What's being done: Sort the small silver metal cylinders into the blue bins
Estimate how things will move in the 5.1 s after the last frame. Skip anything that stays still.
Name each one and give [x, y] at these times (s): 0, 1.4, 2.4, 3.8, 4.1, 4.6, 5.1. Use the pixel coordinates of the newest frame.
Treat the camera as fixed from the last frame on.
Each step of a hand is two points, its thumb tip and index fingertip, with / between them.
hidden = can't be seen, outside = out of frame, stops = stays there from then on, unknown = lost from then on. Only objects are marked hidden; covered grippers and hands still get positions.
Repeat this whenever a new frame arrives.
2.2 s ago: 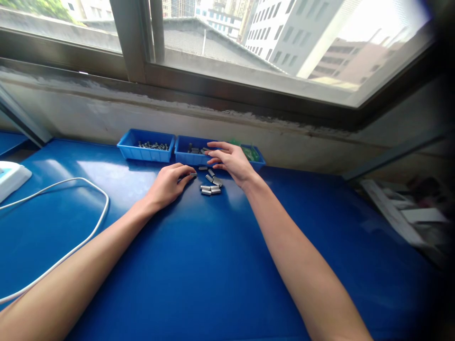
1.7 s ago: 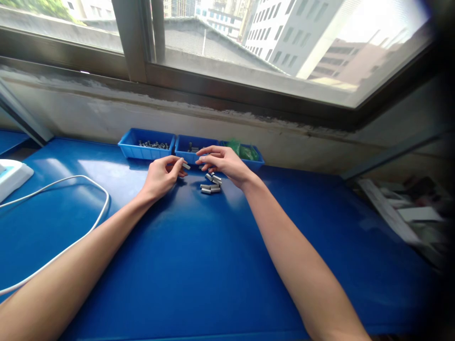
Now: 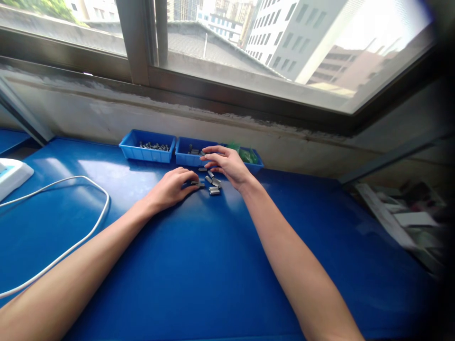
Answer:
small silver metal cylinder: [201, 187] [190, 170] [213, 154] hidden hidden hidden hidden
small silver metal cylinder: hidden hidden hidden [203, 179] [203, 180] [204, 178] [201, 169]
left hand: [200, 186]/[199, 183] [195, 170]/[188, 166] [214, 191]/[220, 187] [188, 184]/[196, 174] stops
right hand: [205, 156]/[203, 151] [193, 169]/[188, 166] [214, 153]/[211, 150] [207, 186]/[209, 184] [205, 184]/[207, 183] [212, 181]/[207, 179] [203, 177]/[203, 170]

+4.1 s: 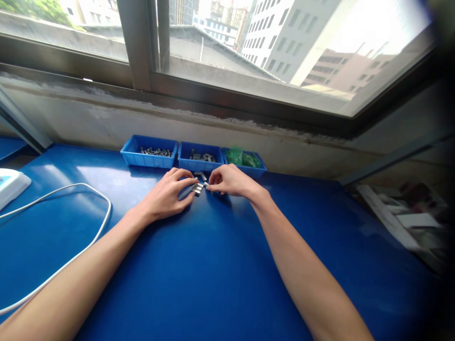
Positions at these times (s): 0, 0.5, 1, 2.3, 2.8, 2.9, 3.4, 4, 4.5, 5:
small silver metal cylinder: [206, 186] [207, 184] [205, 176] [195, 174] [191, 181] [190, 180] [191, 177] [215, 160] hidden hidden
left hand: [194, 193]/[201, 183] [193, 191]/[200, 183] [194, 191]/[200, 181] [195, 179]/[189, 172] [194, 175]/[186, 173] [195, 174]/[186, 173] [198, 173]/[187, 172] [199, 193]/[205, 190] [199, 194]/[202, 191] [193, 174]/[194, 177]
right hand: [209, 190]/[211, 189] [215, 187]/[210, 185] [208, 184]/[207, 176] [200, 177]/[196, 173] [197, 189]/[191, 178] [196, 190]/[192, 179] [191, 184]/[192, 181] [216, 159]/[214, 160] [205, 163]/[201, 163] [202, 168]/[200, 169]

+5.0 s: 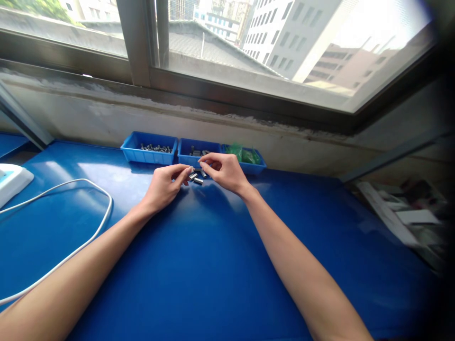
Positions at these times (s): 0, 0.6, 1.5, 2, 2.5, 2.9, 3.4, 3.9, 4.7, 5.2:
small silver metal cylinder: [193, 176] [193, 173] [212, 154] hidden hidden hidden hidden hidden hidden hidden
small silver metal cylinder: [198, 181] [198, 181] [198, 186] [193, 176] [191, 174] [193, 171] [216, 155] hidden hidden hidden
left hand: [193, 169]/[194, 173] [197, 171]/[191, 164] [200, 188]/[205, 184] [196, 171]/[192, 164] [195, 169]/[190, 166] [194, 168]/[191, 165] [194, 185]/[198, 177] [195, 184]/[194, 183] [202, 188]/[202, 181] [197, 180]/[204, 175]
right hand: [202, 164]/[199, 165] [192, 178]/[190, 175] [214, 154]/[211, 152] [200, 169]/[196, 166] [193, 176]/[189, 168] [194, 173]/[192, 171] [216, 154]/[214, 152] [210, 155]/[207, 154] stops

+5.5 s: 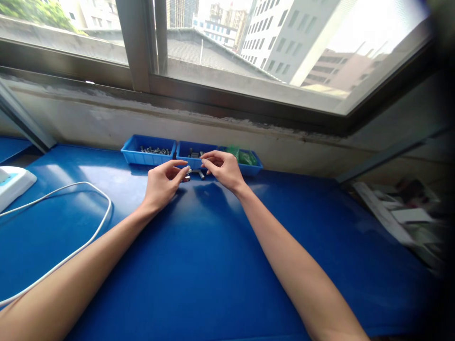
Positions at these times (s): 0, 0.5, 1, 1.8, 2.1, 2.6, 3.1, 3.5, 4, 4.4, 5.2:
small silver metal cylinder: [188, 170] [190, 171] [211, 154] hidden hidden hidden hidden hidden hidden hidden hidden
small silver metal cylinder: hidden hidden hidden [192, 172] [184, 174] [189, 171] [211, 154] hidden hidden hidden hidden
small silver metal cylinder: [201, 174] [201, 174] [201, 174] [201, 174] [201, 174] [201, 177] [201, 179] [201, 181] [194, 182] [189, 170] [189, 170]
left hand: [192, 168]/[189, 165] [194, 171]/[186, 164] [192, 182]/[193, 178] [195, 174]/[197, 170] [187, 164]/[187, 167] [190, 167]/[185, 164] [201, 184]/[205, 176] [201, 184]/[203, 178] [199, 185]/[198, 183] [200, 172]/[188, 170] [194, 163]/[183, 163]
right hand: [203, 161]/[201, 160] [192, 175]/[188, 170] [211, 152]/[213, 152] [203, 154]/[204, 157] [199, 159]/[199, 161] [188, 175]/[188, 169] [211, 152]/[212, 150] [213, 152]/[211, 151] [209, 155]/[207, 154] [205, 158]/[203, 157] [189, 173]/[186, 171]

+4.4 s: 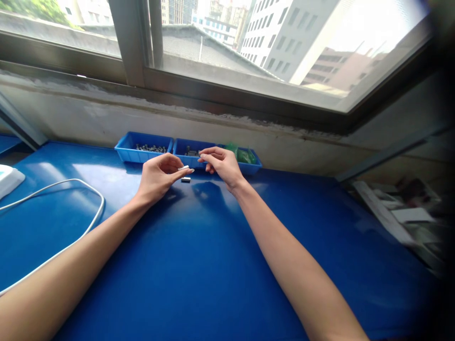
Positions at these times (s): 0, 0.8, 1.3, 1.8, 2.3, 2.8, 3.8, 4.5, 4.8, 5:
small silver metal cylinder: [185, 169] [185, 168] [208, 154] hidden hidden hidden hidden hidden hidden hidden
small silver metal cylinder: [186, 180] [186, 180] [185, 179] [185, 171] [184, 166] [186, 168] hidden hidden hidden hidden
left hand: [195, 170]/[184, 168] [189, 160]/[178, 161] [189, 183]/[191, 181] [189, 173]/[190, 171] [189, 169]/[183, 165] [190, 165]/[186, 167] [180, 168]/[165, 179] [180, 180]/[162, 180] stops
right hand: [202, 155]/[199, 155] [184, 171]/[182, 170] [207, 154]/[207, 151] [205, 154]/[204, 153] [201, 159]/[199, 156] [188, 171]/[186, 168] [194, 177]/[212, 182] [194, 179]/[214, 177] [197, 179]/[221, 176] [202, 176]/[224, 175]

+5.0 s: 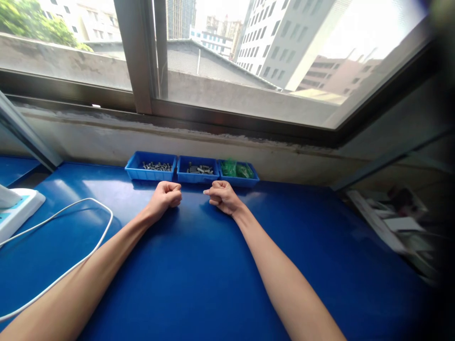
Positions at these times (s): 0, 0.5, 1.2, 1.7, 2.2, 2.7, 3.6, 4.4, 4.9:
blue plastic bin of metal cylinders: [198, 170] [198, 170] [198, 170] [198, 170] [198, 170] [198, 170] [199, 173] [200, 178] [199, 180]
left hand: [183, 197]/[166, 196] [180, 189]/[169, 197] [181, 189]/[171, 198] [181, 188]/[172, 197] [176, 181]/[177, 188] [172, 180]/[179, 179] [183, 184]/[183, 175] [184, 189]/[186, 192] [180, 193]/[185, 194]
right hand: [205, 193]/[224, 190] [208, 189]/[224, 188] [209, 188]/[226, 187] [210, 186]/[227, 187] [211, 181]/[223, 187] [212, 182]/[211, 176] [205, 186]/[203, 182] [210, 185]/[215, 182] [216, 179]/[222, 174]

